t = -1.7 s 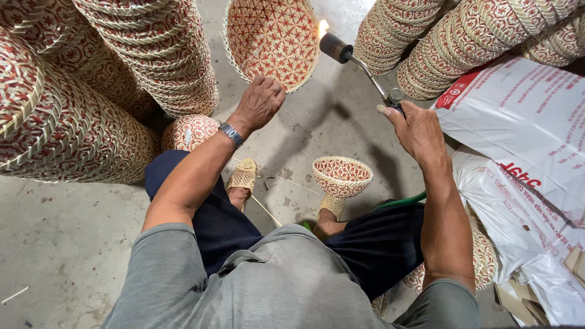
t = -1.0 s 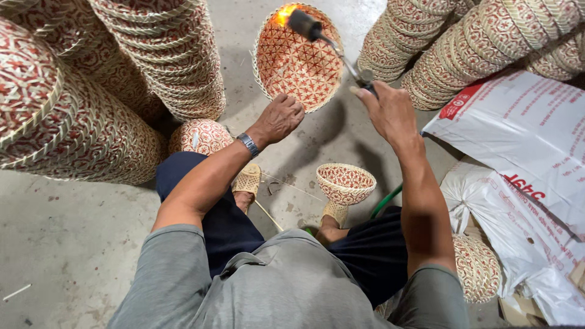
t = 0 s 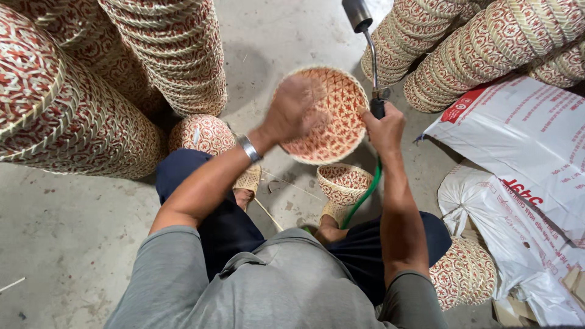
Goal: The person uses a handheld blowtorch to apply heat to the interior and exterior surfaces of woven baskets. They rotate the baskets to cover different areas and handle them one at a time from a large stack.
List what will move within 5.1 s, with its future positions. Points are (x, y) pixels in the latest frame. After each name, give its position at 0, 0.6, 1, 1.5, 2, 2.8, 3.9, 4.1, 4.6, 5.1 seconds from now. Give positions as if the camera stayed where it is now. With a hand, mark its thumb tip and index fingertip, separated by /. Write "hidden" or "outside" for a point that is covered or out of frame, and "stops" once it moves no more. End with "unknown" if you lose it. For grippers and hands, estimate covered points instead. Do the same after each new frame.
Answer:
red and cream woven basket: (322, 114) (308, 53) (305, 52) (298, 23) (287, 24) (275, 39) (292, 52) (298, 56) (311, 77) (309, 96)
metal blowtorch with green hose: (374, 66) (427, 67) (452, 73) (457, 75) (449, 78) (345, 105) (376, 83) (377, 80) (362, 74) (385, 58)
left hand: (326, 118)/(320, 93) (273, 75)/(272, 61) (269, 66)/(266, 56) (256, 62)/(249, 50) (256, 52)/(246, 42) (256, 58)/(234, 42) (262, 63)/(257, 60) (264, 64)/(266, 66) (271, 67)/(270, 79) (275, 67)/(273, 84)
right hand: (363, 109)/(372, 116) (415, 101)/(410, 113) (433, 110)/(425, 122) (436, 115)/(427, 127) (426, 120)/(423, 124) (357, 137)/(367, 139) (383, 115)/(396, 125) (384, 112)/(397, 126) (368, 109)/(381, 115) (375, 103)/(394, 111)

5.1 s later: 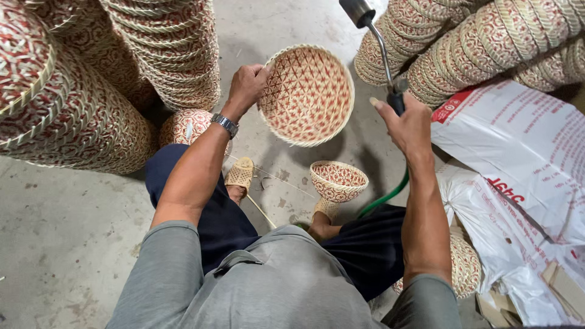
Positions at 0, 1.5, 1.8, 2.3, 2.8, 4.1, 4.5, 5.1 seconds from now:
red and cream woven basket: (306, 95) (306, 79) (304, 76) (304, 72) (300, 64) (296, 50) (307, 62) (306, 78)
metal blowtorch with green hose: (385, 57) (370, 93) (352, 86) (336, 92) (350, 88) (342, 103) (339, 69) (412, 74)
left hand: (271, 65)/(269, 82) (271, 82)/(269, 79) (270, 80)/(267, 76) (270, 77)/(267, 75) (268, 74)/(264, 78) (261, 72)/(252, 57) (269, 74)/(269, 64) (267, 92)/(265, 85)
right hand: (374, 102)/(392, 111) (375, 125)/(379, 134) (356, 120)/(363, 130) (342, 123)/(352, 127) (358, 120)/(371, 126) (358, 126)/(376, 127) (351, 107)/(367, 107) (388, 113)/(395, 126)

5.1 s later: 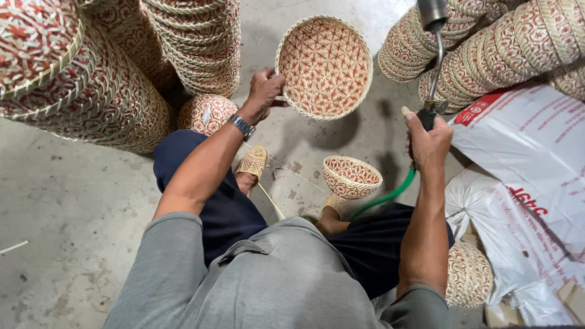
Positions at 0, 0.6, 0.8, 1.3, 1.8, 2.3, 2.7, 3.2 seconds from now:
red and cream woven basket: (324, 68) (304, 47) (285, 38) (262, 40) (235, 104) (210, 120) stops
metal blowtorch with green hose: (437, 71) (395, 95) (383, 109) (360, 113) (387, 79) (374, 73) (379, 69) (368, 76)
left hand: (283, 80)/(281, 72) (269, 76)/(283, 80) (261, 72)/(280, 84) (254, 78)/(272, 87) (234, 134)/(248, 138) (220, 131)/(191, 137) (230, 121)/(194, 110) (216, 115)/(208, 117)
right hand: (407, 111)/(413, 125) (401, 134)/(398, 146) (396, 145)/(400, 163) (381, 146)/(382, 154) (388, 113)/(389, 130) (378, 108)/(381, 125) (380, 108)/(385, 125) (372, 111)/(376, 127)

